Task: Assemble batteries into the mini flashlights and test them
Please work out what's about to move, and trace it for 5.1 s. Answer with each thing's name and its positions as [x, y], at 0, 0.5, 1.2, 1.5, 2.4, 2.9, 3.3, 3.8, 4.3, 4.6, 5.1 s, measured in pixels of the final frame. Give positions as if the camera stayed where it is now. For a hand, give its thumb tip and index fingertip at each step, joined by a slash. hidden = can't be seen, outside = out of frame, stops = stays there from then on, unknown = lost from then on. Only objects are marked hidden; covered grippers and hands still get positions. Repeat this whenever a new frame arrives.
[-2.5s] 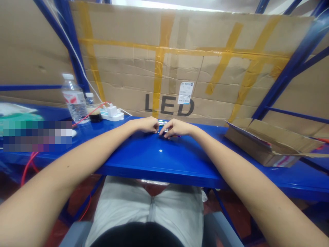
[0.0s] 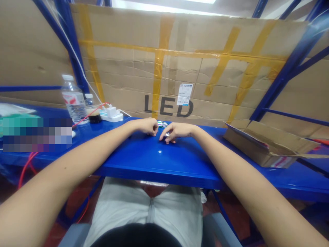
purple mini flashlight barrel: [168, 134] [166, 131] [166, 128] [163, 118] stops
left hand: [153, 135]/[154, 136] [164, 128]/[167, 125] [163, 130]/[165, 128] [163, 117]/[162, 114] [162, 120]/[163, 118] [164, 119]/[164, 120] [164, 120]/[163, 123] [165, 121]/[165, 122] [166, 120]/[166, 121] [165, 118]/[166, 119] [167, 119]/[168, 119]
right hand: [166, 143]/[160, 141] [164, 140]/[159, 138] [163, 137]/[159, 135] [164, 125]/[162, 123] [170, 116]/[168, 117] [167, 119]/[166, 120] [166, 121]/[168, 123] [167, 122]/[170, 123] [167, 121]/[171, 122] [167, 120]/[171, 121] [169, 120]/[174, 120]

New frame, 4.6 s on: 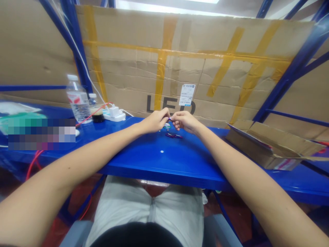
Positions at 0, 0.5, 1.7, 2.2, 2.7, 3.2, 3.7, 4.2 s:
purple mini flashlight barrel: [169, 119] [166, 118] [161, 115] [158, 115] [155, 117] [157, 123] [158, 123] [159, 126]
purple mini flashlight end section: [170, 136] [170, 136] [168, 135] [166, 130] hidden hidden hidden hidden
left hand: [168, 118]/[169, 119] [169, 120]/[170, 119] [162, 117]/[164, 116] [160, 118]/[161, 117] [156, 122]/[157, 120] [158, 128]/[160, 128] [160, 130]/[156, 130] [160, 133]/[158, 132]
right hand: [169, 120]/[174, 121] [171, 120]/[176, 120] [170, 137]/[171, 137] [167, 132]/[164, 132] [164, 131]/[160, 132] [164, 132]/[160, 135] stops

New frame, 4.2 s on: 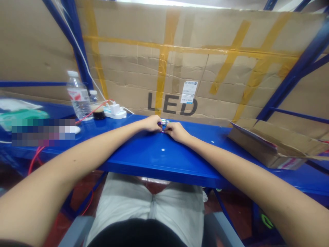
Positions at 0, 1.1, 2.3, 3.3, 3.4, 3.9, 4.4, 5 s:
purple mini flashlight barrel: [160, 123] [161, 121] [162, 122] [157, 120] [157, 119] [159, 119] [164, 118] [167, 122]
purple mini flashlight end section: hidden hidden hidden [166, 126] [166, 126] [168, 123] [169, 119] hidden
left hand: [161, 131]/[159, 130] [161, 126]/[162, 126] [162, 128]/[161, 128] [158, 125]/[159, 125] [158, 125]/[159, 124] [162, 123]/[162, 120] [169, 114]/[164, 119] [155, 106]/[164, 114]
right hand: [165, 131]/[163, 133] [165, 131]/[163, 133] [165, 131]/[163, 133] [166, 128]/[166, 128] [167, 127]/[167, 126] [165, 126]/[166, 123] [167, 122]/[165, 120] [166, 124]/[164, 122]

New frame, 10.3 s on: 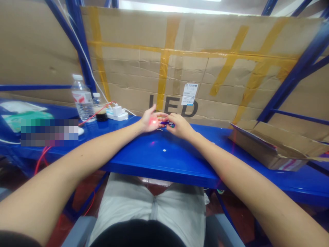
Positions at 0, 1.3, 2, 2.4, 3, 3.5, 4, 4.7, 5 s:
dark purple mini flashlight section: hidden hidden hidden hidden [135, 130] [160, 124] [157, 124] [156, 124] [159, 121]
left hand: [155, 103]/[167, 114] [163, 123]/[163, 123] [160, 125]/[160, 125] [160, 127]/[159, 126] [149, 125]/[143, 124] [163, 126]/[162, 123] [158, 127]/[157, 128] [155, 130]/[156, 131] [159, 126]/[161, 124]
right hand: [167, 125]/[163, 122] [172, 124]/[168, 117] [171, 121]/[167, 121] [174, 121]/[169, 120] [178, 124]/[172, 125] [166, 128]/[167, 127] [170, 132]/[171, 129] [170, 132]/[170, 130] [171, 132]/[168, 130]

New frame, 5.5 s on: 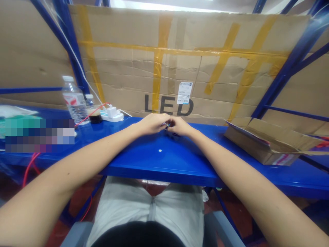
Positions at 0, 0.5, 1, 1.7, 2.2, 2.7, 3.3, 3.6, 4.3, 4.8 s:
left hand: [166, 125]/[169, 123] [166, 124]/[169, 123] [165, 127]/[167, 125] [165, 127]/[165, 125] [163, 128]/[164, 127] [162, 130]/[163, 132] [163, 133]/[163, 134] [167, 126]/[167, 126] [170, 123]/[172, 121] [169, 127]/[170, 125]
right hand: [170, 129]/[165, 126] [169, 127]/[166, 124] [170, 126]/[168, 125] [172, 121]/[165, 123] [172, 123]/[169, 124] [178, 124]/[174, 124] [176, 124]/[172, 123] [175, 123]/[171, 122] stops

